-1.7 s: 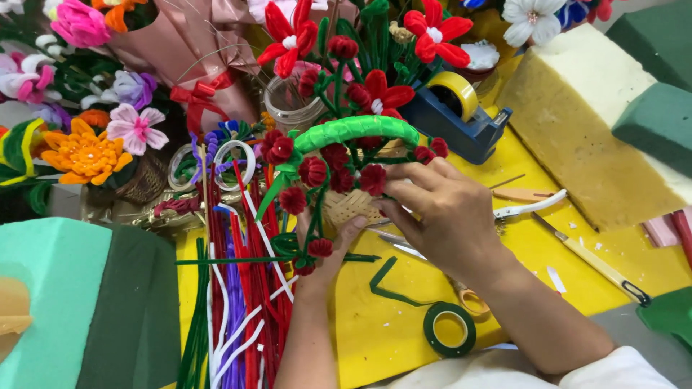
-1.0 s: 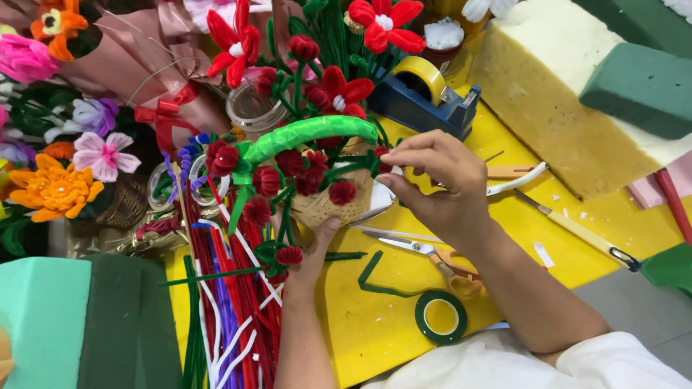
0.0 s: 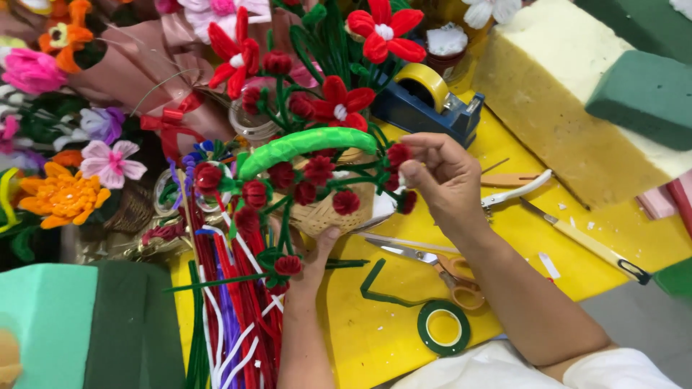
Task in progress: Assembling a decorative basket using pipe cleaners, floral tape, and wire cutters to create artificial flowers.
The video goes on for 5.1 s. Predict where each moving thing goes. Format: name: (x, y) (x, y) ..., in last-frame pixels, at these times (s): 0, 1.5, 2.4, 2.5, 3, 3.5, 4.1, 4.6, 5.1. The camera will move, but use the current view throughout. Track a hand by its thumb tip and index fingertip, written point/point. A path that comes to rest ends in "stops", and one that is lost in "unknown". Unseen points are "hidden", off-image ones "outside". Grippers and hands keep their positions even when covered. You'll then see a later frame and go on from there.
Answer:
woven basket with green handle and red flowers: (322, 192) (327, 197) (322, 202) (324, 203) (334, 194) (336, 191) (337, 191) (321, 195) (239, 206)
left hand: (342, 228)/(276, 201) (288, 214)/(291, 209) (285, 212)/(242, 198) (285, 216)/(254, 198) (298, 212)/(268, 194) (354, 236)/(285, 196) (346, 245)/(287, 202) (329, 252)/(261, 210) (291, 248)/(226, 211)
right hand: (405, 160)/(402, 138) (331, 244)/(333, 174) (331, 250)/(338, 171) (339, 250)/(341, 180) (357, 237)/(357, 171) (385, 219)/(381, 137) (420, 143)/(418, 141) (409, 155)/(412, 145) (399, 162)/(398, 157)

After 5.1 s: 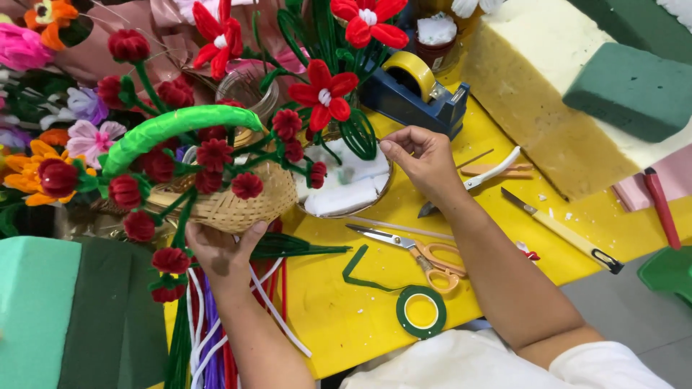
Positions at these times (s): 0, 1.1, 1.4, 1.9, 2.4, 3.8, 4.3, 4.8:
woven basket with green handle and red flowers: (222, 184) (251, 183) (271, 189) (311, 184) stops
dark red pipe cleaner flower stem: hidden hidden (377, 103) (424, 105) (300, 198) (313, 195) (309, 194) (313, 203)
left hand: (273, 227)/(208, 188) (286, 213)/(255, 197) (304, 236)/(244, 191) (326, 225)/(277, 179) (321, 228)/(270, 173) (326, 232)/(271, 175) (328, 234)/(275, 179) (334, 231)/(279, 183)
right hand: (381, 145)/(381, 141) (342, 157)/(346, 152) (389, 140)/(389, 138) (387, 170)/(395, 149) (303, 183)/(305, 189) (316, 186)/(333, 183) (312, 181)/(335, 182) (314, 200)/(311, 192)

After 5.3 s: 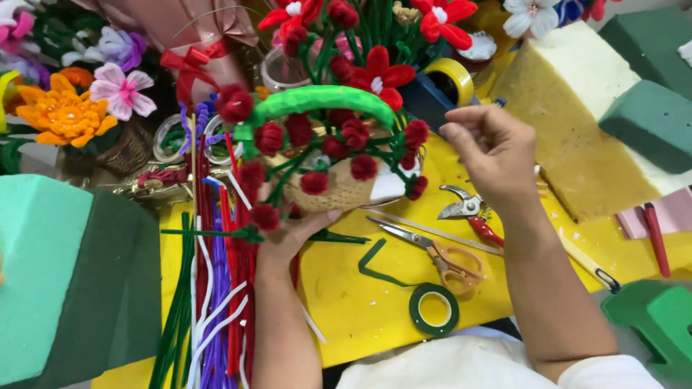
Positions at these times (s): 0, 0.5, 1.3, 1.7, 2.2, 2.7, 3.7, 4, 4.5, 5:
woven basket with green handle and red flowers: (327, 168) (259, 157) (297, 161) (355, 171) (369, 172) (369, 171) (368, 173) stops
dark red pipe cleaner flower stem: (315, 183) (228, 179) (275, 175) (343, 187) (374, 188) (380, 190) (375, 191) (372, 187) stops
dark red pipe cleaner flower stem: hidden hidden hidden (530, 109) (434, 164) (390, 170) (391, 161) (387, 160) (385, 159) (380, 157)
left hand: (341, 210)/(293, 154) (299, 207)/(247, 167) (328, 206)/(272, 175) (365, 220)/(319, 166) (382, 214)/(340, 163) (386, 223)/(334, 158) (387, 216)/(335, 158) (390, 217)/(340, 159) stops
right hand: (448, 124)/(448, 112) (362, 163)/(360, 158) (370, 161)/(374, 144) (490, 124)/(494, 126) (406, 167)/(411, 159) (396, 168)/(399, 172) (390, 163)/(403, 178) (386, 163)/(400, 172) (386, 164)/(400, 172) (388, 160)/(398, 180)

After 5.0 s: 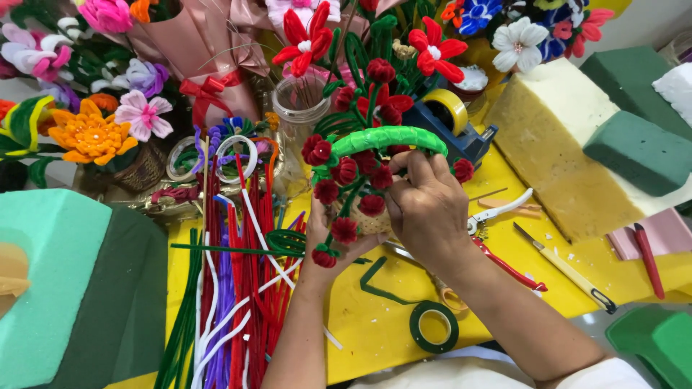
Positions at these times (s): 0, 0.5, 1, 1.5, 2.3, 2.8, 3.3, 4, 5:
dark red pipe cleaner flower stem: (371, 204) (367, 214) (369, 214) (380, 222) (371, 209) (369, 208) (357, 203) stops
dark red pipe cleaner flower stem: (382, 177) (376, 184) (374, 191) (399, 200) (396, 201) (395, 202) (382, 208) stops
left hand: (394, 233)/(346, 179) (398, 233)/(347, 182) (384, 232)/(343, 181) (387, 231)/(351, 181) (389, 230)/(354, 177) (403, 230)/(360, 179) (396, 234)/(346, 181) (397, 237)/(351, 182) (386, 232)/(353, 188)
right hand: (389, 180)/(398, 199) (386, 189)/(392, 197) (405, 193)/(395, 178) (398, 208)/(400, 195) (398, 221)/(408, 189) (430, 202)/(432, 185) (421, 217)/(423, 203) (465, 181)/(469, 160) (386, 119)/(364, 96)

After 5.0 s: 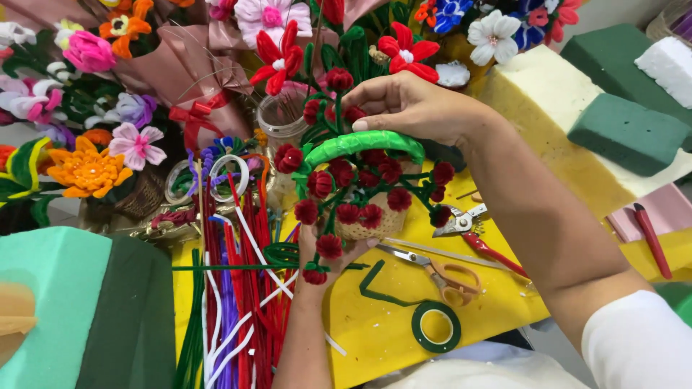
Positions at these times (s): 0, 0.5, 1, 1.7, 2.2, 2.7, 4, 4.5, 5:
woven basket with green handle and red flowers: (363, 197) (362, 197) (290, 184) (250, 188) (261, 184) (292, 187) (366, 216) stops
dark red pipe cleaner flower stem: (347, 213) (343, 214) (263, 206) (215, 211) (232, 210) (262, 211) hidden hidden hidden
dark red pipe cleaner flower stem: (371, 215) (365, 216) (289, 205) (244, 204) (259, 203) (288, 208) hidden hidden hidden
green pipe cleaner leaf: (283, 255) (283, 255) (283, 255) (283, 255) (292, 267) (351, 251) (398, 109) (402, 112) (391, 111)
left hand: (374, 237)/(339, 197) (374, 236)/(335, 194) (328, 231)/(277, 194) (293, 228)/(230, 203) (302, 229)/(239, 204) (290, 223)/(306, 212) (371, 256)/(342, 207) (374, 255)/(345, 208) (366, 254)/(343, 207)
right hand: (358, 128)/(337, 107) (363, 113)/(337, 104) (407, 160)/(394, 149) (366, 256)/(358, 255) (347, 272)/(350, 273) (423, 273)/(413, 270) (400, 172)/(390, 168) (401, 182)/(390, 180) (391, 181)/(375, 167)

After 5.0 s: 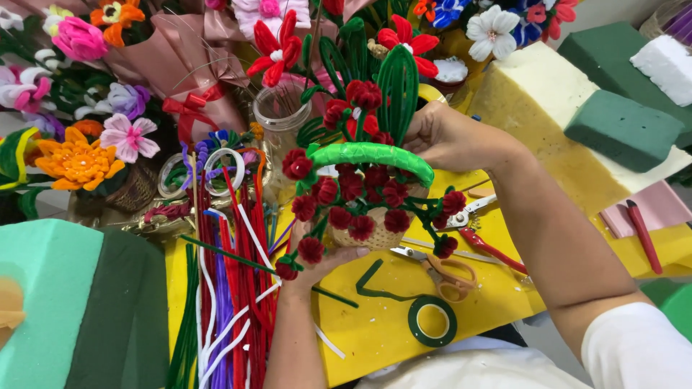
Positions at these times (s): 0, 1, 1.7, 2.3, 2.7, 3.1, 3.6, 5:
green pipe cleaner leaf: (397, 95) (347, 69) (343, 73) (327, 81) (334, 92) (340, 95) (332, 99) (318, 102)
left hand: (366, 247)/(342, 199) (347, 239)/(327, 195) (363, 242)/(339, 190) (371, 249)/(345, 197) stops
right hand: (392, 171)/(376, 158) (350, 142)/(350, 133) (352, 152)/(357, 142) (343, 163)/(337, 158) (345, 167)/(335, 161) (351, 169)/(331, 153) (353, 174)/(330, 156) (356, 159)/(338, 148)

